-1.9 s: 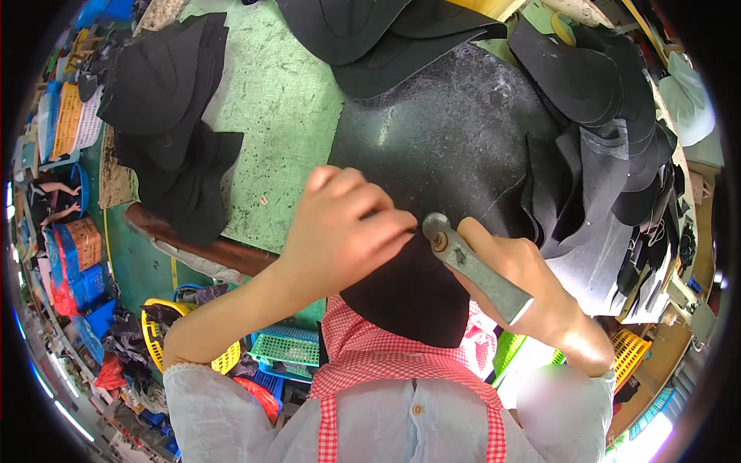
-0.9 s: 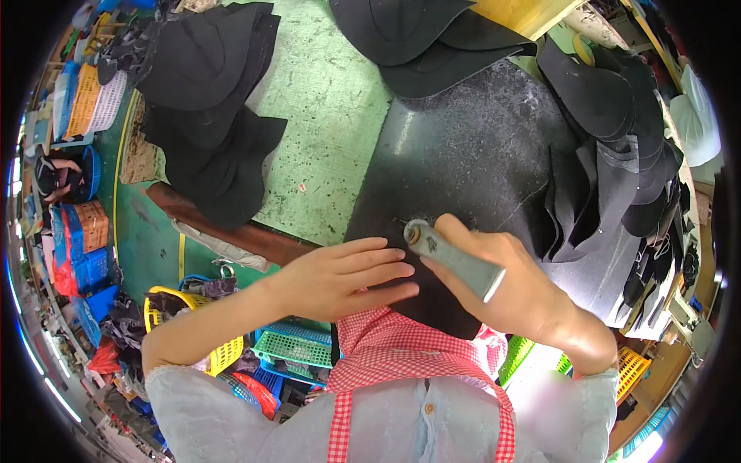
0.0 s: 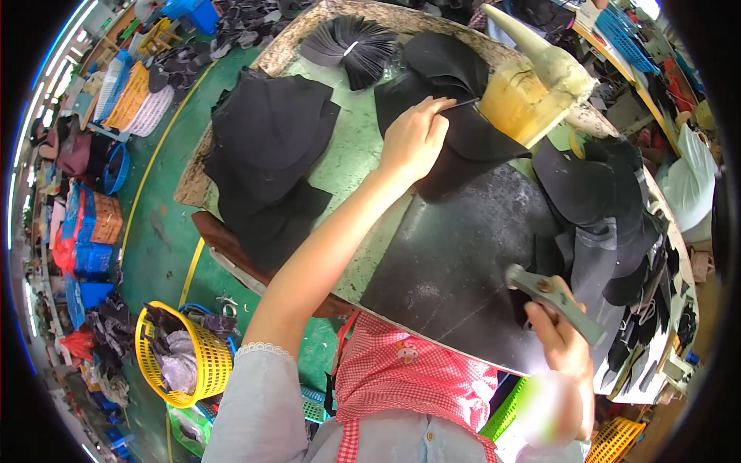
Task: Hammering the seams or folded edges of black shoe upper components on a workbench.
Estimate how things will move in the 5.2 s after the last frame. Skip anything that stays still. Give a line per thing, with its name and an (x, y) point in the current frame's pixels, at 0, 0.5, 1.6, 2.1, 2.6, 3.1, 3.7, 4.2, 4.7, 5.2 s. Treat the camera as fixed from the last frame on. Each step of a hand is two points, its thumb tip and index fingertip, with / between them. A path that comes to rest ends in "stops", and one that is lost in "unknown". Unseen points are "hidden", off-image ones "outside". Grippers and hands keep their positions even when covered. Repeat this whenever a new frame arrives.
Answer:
metal hammer with wooden handle: (552, 301) (496, 330) (511, 307) (481, 308) (460, 300) (438, 277) (550, 279) (548, 305) (517, 334) (493, 324)
black shoe upper piece: (423, 106) (421, 292) (411, 332) (406, 333) (401, 331) (408, 328) (271, 125) stops
black shoe upper piece: (484, 139) (484, 139) (484, 139) (484, 139) (484, 139) (484, 139) (490, 144) (439, 275) (433, 323) (432, 329)
left hand: (448, 128)/(451, 106) (425, 351)/(444, 322) (441, 287)/(453, 281) (412, 281)/(426, 276) (394, 274)/(407, 265) (365, 330)/(415, 322) (460, 146)/(499, 126) (392, 324)/(433, 313) (421, 345)/(444, 324) (431, 300)/(445, 269)
right hand: (528, 309)/(531, 302) (479, 332)/(488, 324) (491, 298)/(501, 293) (464, 310)/(472, 291) (444, 301)/(450, 289) (425, 281)/(430, 271) (521, 288)/(520, 272) (522, 311)/(531, 303) (491, 337)/(504, 326) (479, 328)/(486, 307)

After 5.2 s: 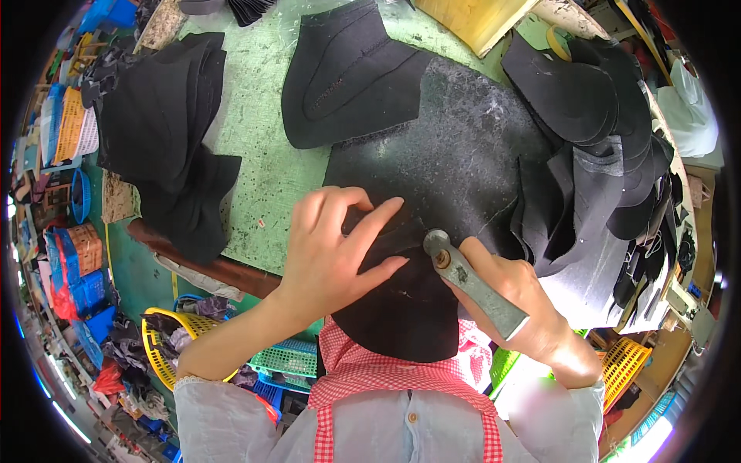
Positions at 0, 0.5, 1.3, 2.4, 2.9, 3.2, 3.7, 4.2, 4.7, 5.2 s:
metal hammer with wooden handle: (472, 284) (480, 279) (447, 286) (374, 273) (544, 233) (538, 281) (488, 302) (537, 274) (515, 259) (470, 280)
black shoe upper piece: (396, 299) (398, 300) (390, 304) (400, 306) (161, 105) stops
black shoe upper piece: (350, 79) (350, 79) (350, 79) (350, 79) (349, 71) (414, 286) (405, 302) (405, 303) (398, 302) (389, 300)
left hand: (390, 258)/(398, 219) (388, 253)/(403, 232) (364, 255)/(372, 244) (348, 323)/(389, 321) (349, 152)/(361, 71) (387, 323)/(411, 282) (429, 253)/(447, 236) (421, 252)/(443, 244) (411, 248)/(427, 239) (374, 240)/(391, 228)
right hand: (455, 290)/(460, 262) (453, 281)/(464, 269) (437, 283)/(441, 254) (373, 284)/(374, 262) (507, 248)/(506, 225) (503, 291)/(511, 276) (470, 310)/(479, 284) (499, 273)/(511, 266) (481, 272)/(492, 259) (449, 288)/(459, 266)

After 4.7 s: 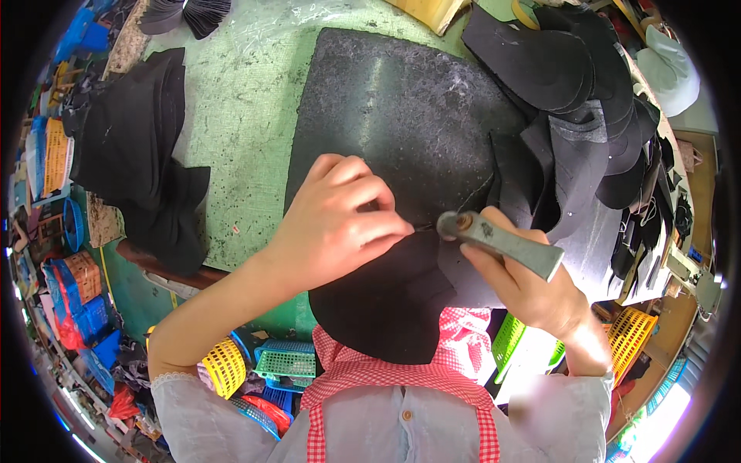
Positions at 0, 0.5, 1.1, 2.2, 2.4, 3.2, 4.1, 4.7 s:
metal hammer with wooden handle: (499, 241) (453, 266) (418, 247) (567, 208) (546, 201) (458, 287) (506, 304) (474, 297)
black shoe upper piece: (380, 295) (370, 294) (370, 295) (132, 128) stops
black shoe upper piece: hidden hidden hidden (275, 60) (284, 82) (373, 292) (390, 292) (400, 293)
black shoe upper piece: hidden hidden hidden (310, 66) (313, 90) (368, 135) stops
left hand: (390, 239)/(404, 228) (351, 234)/(366, 220) (316, 273)/(341, 267) (341, 75)/(317, 70) (337, 132)/(311, 126) (381, 252)/(393, 215) (387, 272)/(391, 241) (383, 265)/(398, 256)
right hand: (464, 257)/(474, 243) (431, 277)/(439, 253) (394, 250)/(403, 238) (532, 218)/(533, 208) (518, 211)/(519, 201) (445, 292)/(450, 267) (476, 312)/(486, 292) (445, 299)/(459, 281)

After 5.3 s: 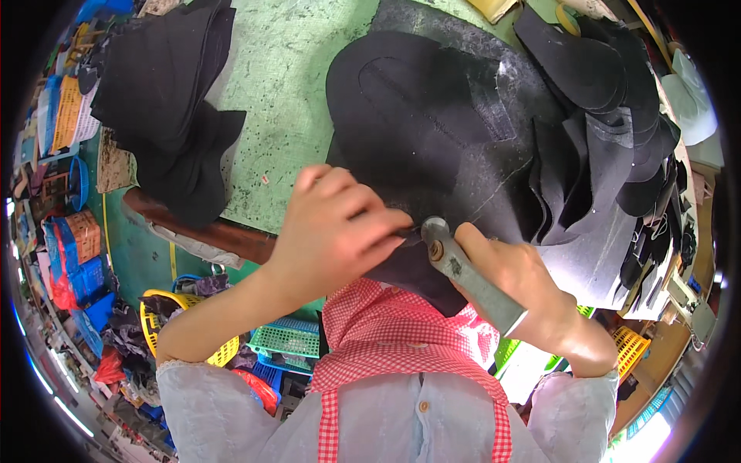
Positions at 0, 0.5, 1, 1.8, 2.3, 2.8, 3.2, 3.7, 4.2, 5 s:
metal hammer with wooden handle: (470, 275) (430, 284) (400, 276) (571, 132) (532, 278) (513, 254) (503, 239) (452, 259) (399, 265) (452, 171)
black shoe upper piece: (417, 266) (383, 252) (382, 259) (170, 110) (170, 110) (170, 110) (170, 110) (170, 110) (170, 110) hidden
black shoe upper piece: (411, 102) (411, 102) (411, 102) (388, 149) (413, 260) (416, 259) (420, 262) (395, 262) (363, 255) (169, 75)
left hand: (387, 241)/(400, 232) (354, 247)/(368, 237) (342, 287)/(381, 289) (303, 137)/(337, 40) (397, 234)/(421, 191) (412, 224)/(431, 213) (402, 225)/(420, 213) (361, 231)/(376, 224) (333, 228)/(350, 220) (153, 154)/(160, 117)
right hand: (457, 271)/(466, 245) (438, 278)/(435, 250) (406, 272)/(409, 250) (447, 157)/(460, 122) (484, 276)/(496, 251) (469, 265)/(483, 249) (476, 236)/(485, 222) (442, 257)/(448, 232) (413, 265)/(413, 236) (484, 157)/(488, 135)

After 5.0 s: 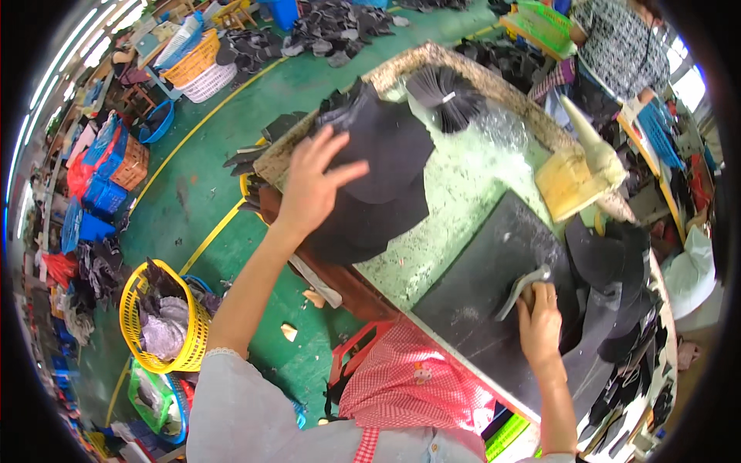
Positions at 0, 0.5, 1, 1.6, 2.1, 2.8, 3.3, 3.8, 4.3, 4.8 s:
metal hammer with wooden handle: (524, 294) (535, 282) stops
black shoe upper piece: (376, 145) (385, 151) (395, 160) (397, 226) hidden hidden hidden hidden hidden hidden
stack of black shoe uppers: (368, 179) (365, 175) (387, 178) (398, 208) (428, 156) (422, 150) (421, 148) (428, 121) (421, 117) (438, 117)
left hand: (339, 185)/(369, 171) (324, 170)/(298, 157) (312, 161)/(326, 156) (355, 168)/(358, 162) (354, 167)/(363, 144) (360, 76)/(384, 90) (384, 155)/(366, 104) (382, 98)/(395, 55) (431, 166)/(440, 118) (377, 90)/(403, 83)
right hand: (525, 305)/(532, 292) (396, 181)/(435, 168) (411, 153)/(423, 152) (428, 192)/(441, 187) (441, 214)/(486, 158) (453, 137)/(480, 149) (447, 189)/(482, 158) (439, 133)/(448, 124) (464, 191)/(471, 182) (469, 148)/(465, 142)

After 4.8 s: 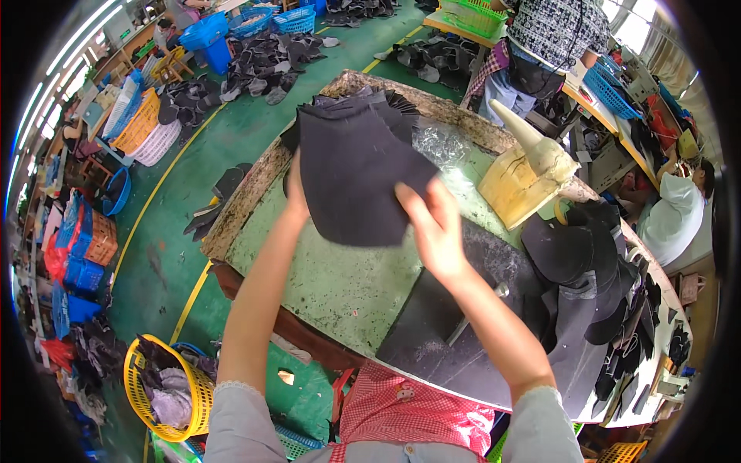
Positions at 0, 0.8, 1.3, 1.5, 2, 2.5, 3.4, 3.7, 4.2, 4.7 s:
metal hammer with wooden handle: (469, 321) (504, 331) (577, 400) (582, 394) (521, 371) (523, 372) (524, 357) (512, 366) (493, 372) (496, 374)
stack of black shoe uppers: (353, 162) (355, 182) stops
black shoe upper piece: hidden (576, 323) (591, 312) (514, 370) (473, 374) (475, 377) (470, 378) (462, 376) (443, 370) (437, 369)
left hand: (292, 144)/(319, 126) (480, 275)/(511, 262) (564, 298)/(561, 295) (459, 392)/(470, 385) (462, 365)/(479, 339) (458, 371)/(480, 345) (452, 361)/(465, 353) (442, 362)/(452, 359) (422, 354)/(441, 355) (396, 388)/(429, 387)
right hand: (388, 190)/(385, 182) (470, 338)/(481, 323) (548, 407)/(552, 403) (554, 400)/(556, 398) (499, 382)/(505, 367) (501, 378)/(505, 371) (501, 376)/(511, 359) (493, 377)/(501, 361) (476, 383)/(481, 371) (466, 378)/(472, 369)

